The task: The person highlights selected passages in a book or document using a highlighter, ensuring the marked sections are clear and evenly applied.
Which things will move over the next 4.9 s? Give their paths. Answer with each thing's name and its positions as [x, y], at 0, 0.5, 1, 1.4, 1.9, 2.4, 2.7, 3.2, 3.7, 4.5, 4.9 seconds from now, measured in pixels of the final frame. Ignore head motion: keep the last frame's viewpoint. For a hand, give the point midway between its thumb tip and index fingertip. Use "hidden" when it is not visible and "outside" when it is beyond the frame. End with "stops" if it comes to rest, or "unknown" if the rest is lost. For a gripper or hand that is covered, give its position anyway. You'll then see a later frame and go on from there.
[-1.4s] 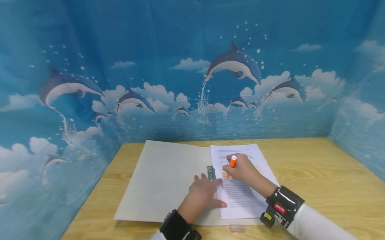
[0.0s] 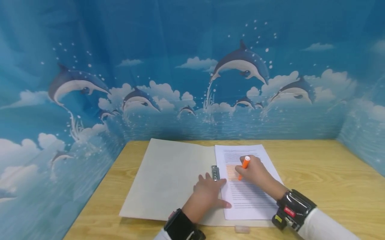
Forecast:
orange highlighter: [244, 166] [254, 165] [265, 165] [275, 166] [274, 164] [242, 168] [236, 169] [234, 168] [242, 168] [253, 167] [260, 159]
right hand: [241, 168] [251, 168] [260, 169] [270, 169] [269, 167] [239, 170] [230, 171] [230, 172] [238, 170] [250, 170] [254, 162]

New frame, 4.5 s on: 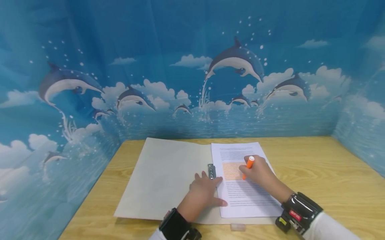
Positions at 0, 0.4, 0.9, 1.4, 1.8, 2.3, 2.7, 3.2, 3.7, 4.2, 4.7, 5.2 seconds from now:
orange highlighter: [248, 165] [255, 157] [258, 159] [244, 170] [235, 180] [234, 180] [235, 179] [242, 179] [247, 178] [254, 177] [261, 175] [267, 174]
left hand: [223, 191] [222, 191] [220, 193] [216, 188] stops
right hand: [246, 168] [250, 160] [252, 162] [240, 173] [231, 182] [230, 183] [232, 183] [238, 181] [244, 180] [249, 179] [256, 178] [262, 177]

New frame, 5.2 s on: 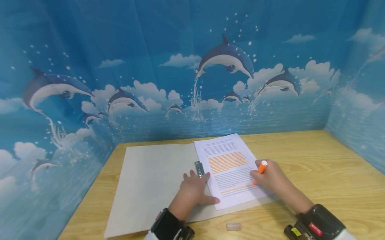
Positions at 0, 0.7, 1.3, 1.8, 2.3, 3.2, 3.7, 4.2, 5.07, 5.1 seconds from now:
orange highlighter: [260, 171] [266, 170] [244, 172] [226, 182] [227, 183] [231, 181] [237, 179] [242, 177] [249, 176] [250, 176]
right hand: [255, 174] [262, 172] [240, 175] [222, 185] [222, 186] [228, 184] [234, 182] [238, 180] [245, 179] [245, 179]

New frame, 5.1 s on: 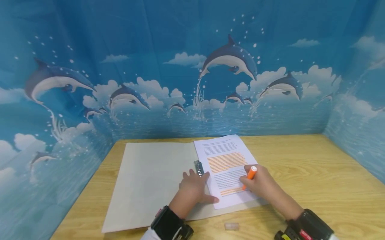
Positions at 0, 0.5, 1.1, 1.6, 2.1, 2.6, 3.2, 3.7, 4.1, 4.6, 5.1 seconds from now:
orange highlighter: [250, 176] [255, 175] [262, 173] [267, 172] [267, 172] [267, 171] [243, 177] [231, 181] [230, 182] [229, 183] [235, 181]
right hand: [245, 179] [251, 178] [256, 176] [262, 175] [262, 174] [263, 173] [239, 179] [226, 185] [224, 186] [225, 187] [232, 185]

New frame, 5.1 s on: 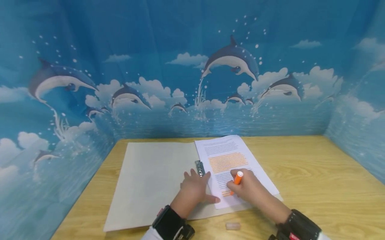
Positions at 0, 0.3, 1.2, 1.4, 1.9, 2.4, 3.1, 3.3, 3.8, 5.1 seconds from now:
orange highlighter: [236, 181] [240, 180] [250, 178] [253, 177] [258, 176] [263, 175] [270, 174] [270, 174] [270, 174] [270, 146]
open beige folder with clipped printed pages: [194, 178] [194, 178] [194, 178] [194, 178] [194, 178] [194, 178] [194, 178] [194, 178] [194, 178] [180, 179]
right hand: [233, 185] [237, 184] [246, 181] [249, 180] [254, 179] [259, 178] [264, 177] [267, 176] [267, 176] [266, 149]

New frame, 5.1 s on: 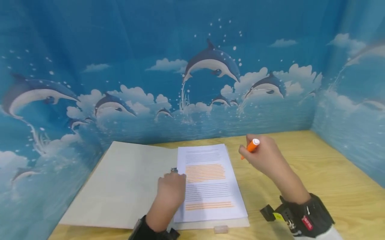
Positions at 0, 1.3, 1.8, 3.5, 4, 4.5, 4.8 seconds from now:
orange highlighter: [251, 147] [263, 145] [262, 145] [256, 148] [254, 147] stops
left hand: [189, 190] [241, 206] [237, 206] unknown
right hand: [247, 150] [257, 148] [257, 149] [250, 153] stops

